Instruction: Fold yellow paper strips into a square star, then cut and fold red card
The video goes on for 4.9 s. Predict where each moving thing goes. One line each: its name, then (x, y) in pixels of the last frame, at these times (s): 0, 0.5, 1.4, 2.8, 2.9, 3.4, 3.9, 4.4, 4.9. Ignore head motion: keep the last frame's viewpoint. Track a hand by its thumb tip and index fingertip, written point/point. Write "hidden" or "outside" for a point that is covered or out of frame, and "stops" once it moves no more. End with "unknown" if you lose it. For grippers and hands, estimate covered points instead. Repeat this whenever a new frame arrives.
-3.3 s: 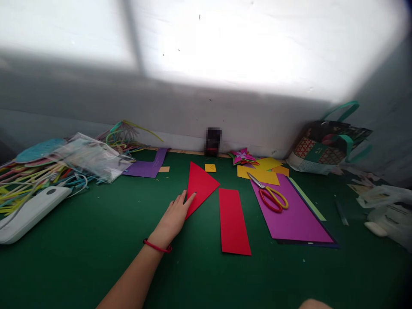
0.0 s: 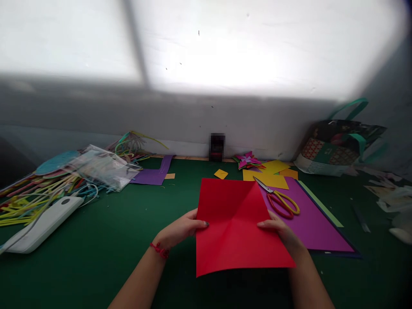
large red square card: (236, 225) (236, 238) (242, 260) (227, 224) (227, 226) (226, 237) (234, 251) (230, 252) (230, 252)
left hand: (208, 225)/(214, 209) (209, 226)/(217, 218) (220, 242)/(232, 244) (216, 206)/(218, 207) (213, 203)/(219, 207) (212, 205)/(216, 200) (218, 207)/(224, 205) stops
right hand: (257, 221)/(249, 207) (256, 223)/(249, 211) (261, 237)/(254, 246) (234, 209)/(225, 203) (233, 211)/(224, 204) (235, 208)/(229, 210) (241, 206)/(237, 212) stops

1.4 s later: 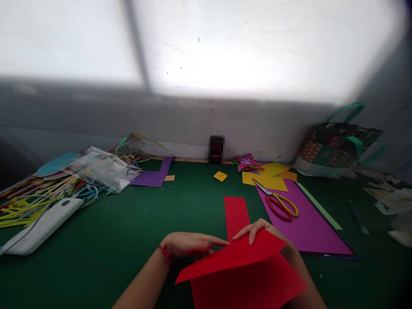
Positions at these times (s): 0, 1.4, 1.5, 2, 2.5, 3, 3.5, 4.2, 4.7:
large red square card: (239, 262) (226, 226) (226, 228) (225, 239) (232, 253) stops
left hand: (218, 244)/(230, 246) (215, 208)/(217, 209) (212, 205)/(218, 209) (211, 207)/(215, 202) (216, 209)/(223, 207) stops
right hand: (258, 239)/(252, 248) (233, 211)/(224, 205) (232, 213)/(223, 206) (233, 211)/(227, 212) (239, 208)/(236, 214) (239, 208)/(236, 214) (240, 207)/(237, 215) (243, 206)/(237, 210) (244, 206)/(239, 213)

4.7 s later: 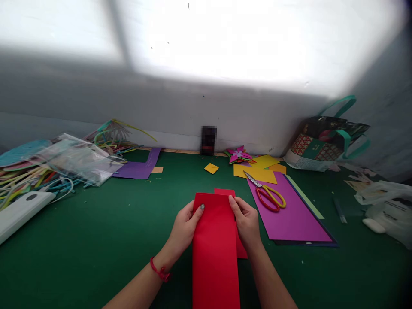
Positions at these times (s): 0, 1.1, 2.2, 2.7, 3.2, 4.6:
large red square card: (215, 250) (228, 257) (228, 255) (230, 252) (231, 245) (238, 229)
left hand: (205, 205)/(210, 199) (199, 203)/(204, 215) (209, 217)/(208, 243) unknown
right hand: (232, 200)/(227, 206) (226, 203)/(221, 207) (232, 200)/(227, 202) (238, 198)/(232, 200) (246, 195)/(239, 193) (264, 192)/(260, 189)

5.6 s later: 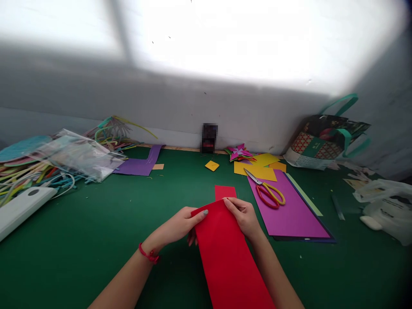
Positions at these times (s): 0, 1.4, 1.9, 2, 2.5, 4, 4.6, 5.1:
large red square card: (229, 256) (211, 178) (208, 182) (208, 182) (212, 186) (241, 181) (234, 179) (234, 175)
left hand: (208, 211)/(205, 230) (210, 168)/(216, 169) (211, 169)/(213, 176) (210, 170)/(214, 176) (211, 171)/(214, 176) (229, 187)/(240, 187) (232, 194)/(238, 189) (224, 193)/(235, 178)
right hand: (227, 202)/(222, 208) (222, 166)/(215, 168) (221, 170)/(213, 168) (221, 171)/(213, 169) (221, 165)/(217, 169) (251, 154)/(249, 160) stops

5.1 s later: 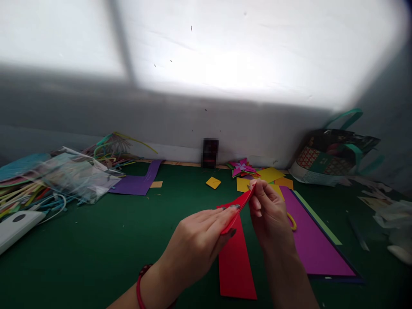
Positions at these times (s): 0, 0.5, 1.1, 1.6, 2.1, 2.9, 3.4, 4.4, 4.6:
large red square card: (238, 207) (236, 207) (238, 210) (239, 208) (237, 209) (237, 209) (234, 210) (234, 210) (229, 223)
left hand: (227, 231)/(239, 212) (224, 224)/(235, 208) (220, 222)/(227, 211) (230, 232)/(233, 210) (207, 212)/(219, 188) (223, 219)/(231, 202) (220, 220)/(228, 205) stops
right hand: (257, 180)/(253, 187) (258, 182)/(253, 188) (253, 187)/(252, 196) (274, 178)/(265, 182) (278, 177)/(270, 182) (267, 178)/(262, 183) (261, 179)/(256, 184) stops

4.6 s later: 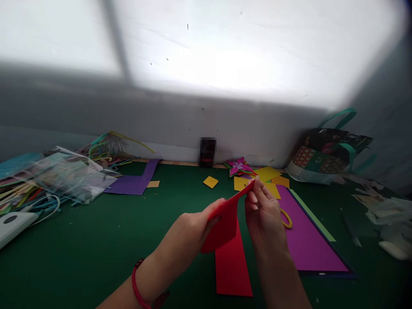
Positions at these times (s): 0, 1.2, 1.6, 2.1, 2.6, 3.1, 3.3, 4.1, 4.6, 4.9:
large red square card: (225, 221) (247, 199) (238, 196) (233, 211) (237, 241) (206, 254) (208, 253) (214, 239) (215, 244) (217, 248)
left hand: (217, 218)/(226, 204) (217, 221)/(224, 220) (210, 212)/(208, 215) (212, 206)/(206, 223) (207, 201)/(213, 200) (193, 210)/(201, 215) (193, 206)/(201, 201) (202, 211)/(216, 200) stops
right hand: (256, 179)/(252, 184) (279, 185)/(290, 177) (272, 187)/(278, 175) (272, 177)/(268, 183) (254, 179)/(252, 183) (229, 209)/(228, 206) (228, 204)/(229, 209) (222, 202)/(220, 204) (222, 205)/(220, 209) (222, 206)/(221, 208)

